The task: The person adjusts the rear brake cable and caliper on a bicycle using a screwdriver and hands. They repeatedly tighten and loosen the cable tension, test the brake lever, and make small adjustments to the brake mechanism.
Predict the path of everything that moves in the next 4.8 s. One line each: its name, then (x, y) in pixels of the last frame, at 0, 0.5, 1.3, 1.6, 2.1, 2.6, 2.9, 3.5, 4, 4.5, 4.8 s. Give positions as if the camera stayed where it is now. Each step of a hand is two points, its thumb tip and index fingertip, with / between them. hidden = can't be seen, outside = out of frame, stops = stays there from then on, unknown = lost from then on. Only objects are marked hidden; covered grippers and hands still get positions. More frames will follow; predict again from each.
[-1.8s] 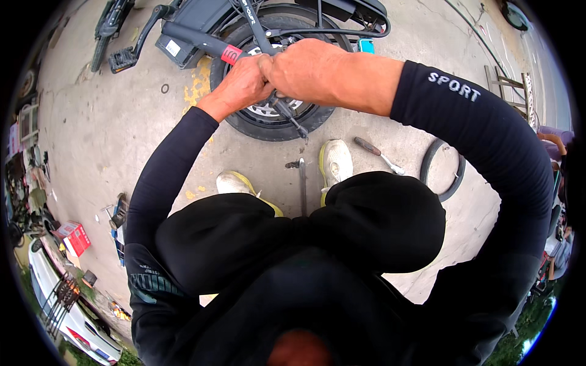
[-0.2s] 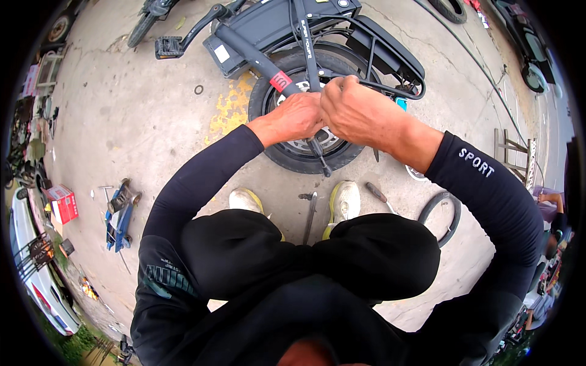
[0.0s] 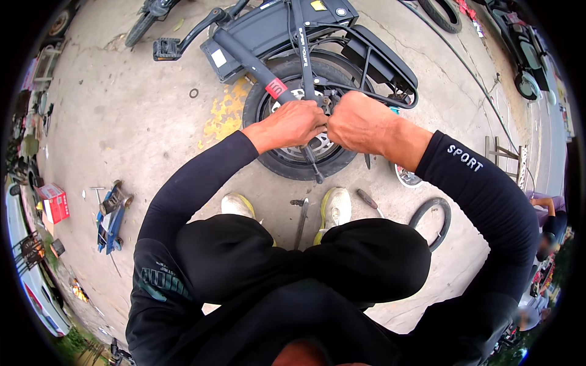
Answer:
left hand: (321, 128)/(317, 125) (322, 130)/(315, 128) (317, 123)/(325, 115) (309, 124)/(320, 108) (312, 125)/(321, 116) (301, 120)/(305, 112) (296, 115)/(304, 105) (300, 120)/(307, 111) (322, 134)/(321, 129) (329, 129)/(324, 127) (324, 132)/(320, 130)
right hand: (342, 133)/(352, 133) (340, 135)/(343, 126) (332, 134)/(332, 123) (322, 136)/(323, 127) (326, 146)/(327, 141) (308, 136)/(309, 130) (311, 117)/(311, 109) (319, 134)/(316, 132) (333, 140)/(345, 138) (326, 127)/(342, 130) (344, 132)/(347, 126)

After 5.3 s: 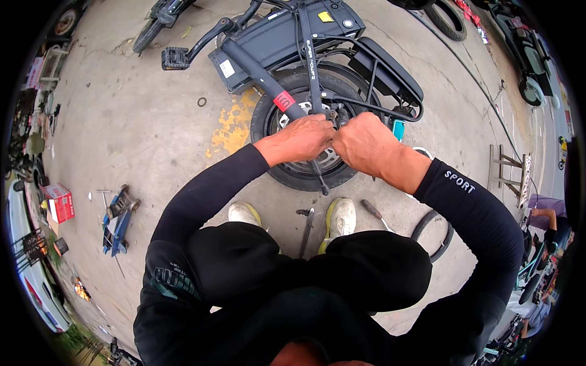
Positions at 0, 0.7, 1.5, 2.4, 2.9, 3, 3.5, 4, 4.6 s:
L-shaped metal hex key: hidden (319, 140) (327, 141) (332, 139) (320, 141) (318, 141) (323, 137) (340, 134) (350, 142)
left hand: (324, 142)/(325, 140) (319, 148)/(335, 131) (329, 146)/(330, 131) (344, 142)/(332, 155) (322, 157)/(311, 160) (318, 157)/(309, 160) (327, 154)/(312, 154) (332, 140)/(312, 157) (331, 133)/(335, 127)
right hand: (344, 147)/(351, 146) (330, 200)/(325, 203) (353, 202)/(344, 199) (334, 179)/(330, 175) (330, 176)/(326, 173) (327, 190)/(325, 187) (316, 188)/(312, 186) (367, 175)/(362, 167) (363, 157)/(362, 154)

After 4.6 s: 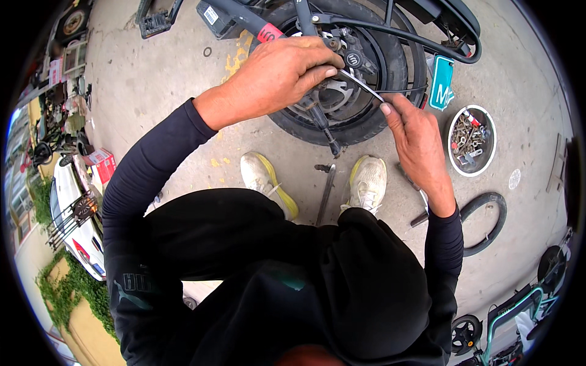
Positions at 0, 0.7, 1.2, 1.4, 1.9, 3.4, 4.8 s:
L-shaped metal hex key: (362, 85) (353, 64) (350, 66) (347, 65) (344, 77) (339, 98) (363, 86)
left hand: (328, 72)/(336, 64) (323, 64)/(325, 56) (320, 68)/(321, 62) (319, 66)/(320, 62) (319, 68)/(317, 65) (299, 208)/(301, 207) (319, 184)/(325, 187)
right hand: (384, 109)/(385, 104) (376, 59)/(379, 52) (370, 65)/(376, 57) (360, 59)/(366, 49) (365, 79)/(377, 86) (326, 138)/(349, 127) (384, 83)/(384, 73)

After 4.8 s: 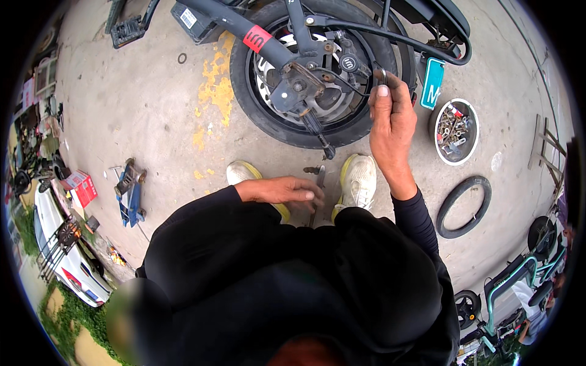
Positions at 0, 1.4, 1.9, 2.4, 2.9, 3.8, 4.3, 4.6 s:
L-shaped metal hex key: (357, 90) (334, 44) (350, 46) (349, 70) (338, 74) (314, 38) (309, 37) (309, 46)
left hand: (312, 188)/(317, 189) (254, 125)/(255, 122) (236, 91)/(232, 85) (238, 77)/(236, 60) (318, 54)/(330, 40) (305, 32)/(292, 38) (306, 30)/(290, 43) (310, 58)/(298, 62)
right hand: (379, 87)/(378, 76) (353, 46)/(338, 39) (358, 49)/(359, 39) (343, 96)/(351, 100) (337, 86)/(348, 94) (322, 48)/(314, 36) (324, 44)/(317, 33) (326, 50)/(316, 39)

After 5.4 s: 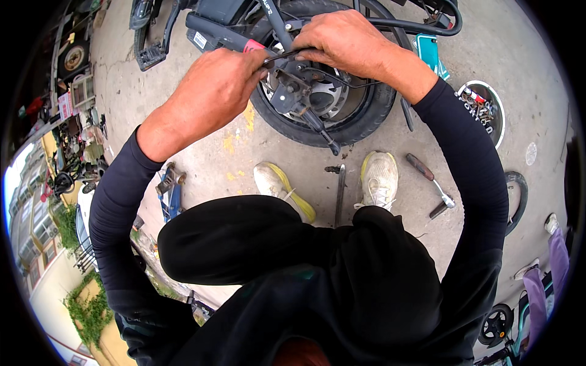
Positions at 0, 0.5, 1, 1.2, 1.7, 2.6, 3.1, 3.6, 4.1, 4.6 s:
L-shaped metal hex key: (282, 56) (288, 49) (285, 49) (288, 51) (302, 48) (285, 58) (287, 58) (290, 58) (299, 63) (308, 70)
left hand: (255, 73)/(258, 62) (251, 55)/(281, 27) (278, 32)/(284, 49) (282, 43)/(279, 56) (268, 68)/(277, 53) (292, 70)/(297, 86) (266, 82)/(265, 73) (276, 83)/(262, 75) (248, 77)/(241, 70) (335, 202)/(343, 199)
right hand: (303, 56)/(298, 44) (325, 30)/(315, 26) (344, 38)/(335, 28) (363, 47)/(357, 40) (364, 69)/(367, 65) (364, 69)/(365, 66) (366, 71)/(367, 66) (339, 80)/(345, 47) (294, 82)/(294, 65) (313, 78)/(302, 59)

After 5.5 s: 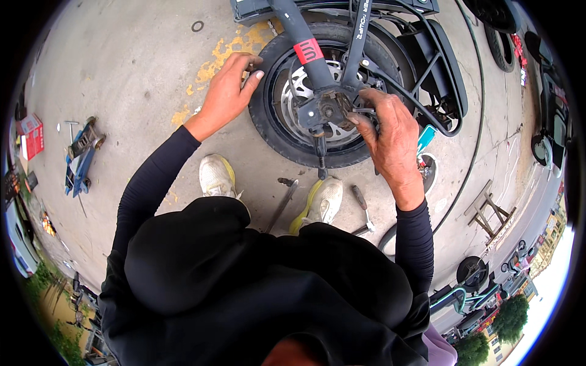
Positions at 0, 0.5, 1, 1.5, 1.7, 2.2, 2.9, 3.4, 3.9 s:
L-shaped metal hex key: (363, 110) (355, 97) (348, 90) (339, 83) (338, 98) (341, 88) (350, 87) (407, 52) (387, 93)
left hand: (263, 75)/(262, 61) (355, 108)/(327, 99) (350, 101)/(321, 94) (335, 112)/(330, 82) (338, 107)/(340, 82) (351, 97)/(336, 72) (341, 97)/(365, 97) (419, 75)/(404, 74) (385, 92)/(372, 79)
right hand: (356, 112)/(363, 95) (345, 99)/(359, 82) (338, 92)/(359, 74) (335, 93)/(347, 78) (341, 95)/(347, 85) (339, 97)/(348, 79) (336, 158)/(347, 149) (276, 225)/(281, 213) (262, 242)/(267, 235)

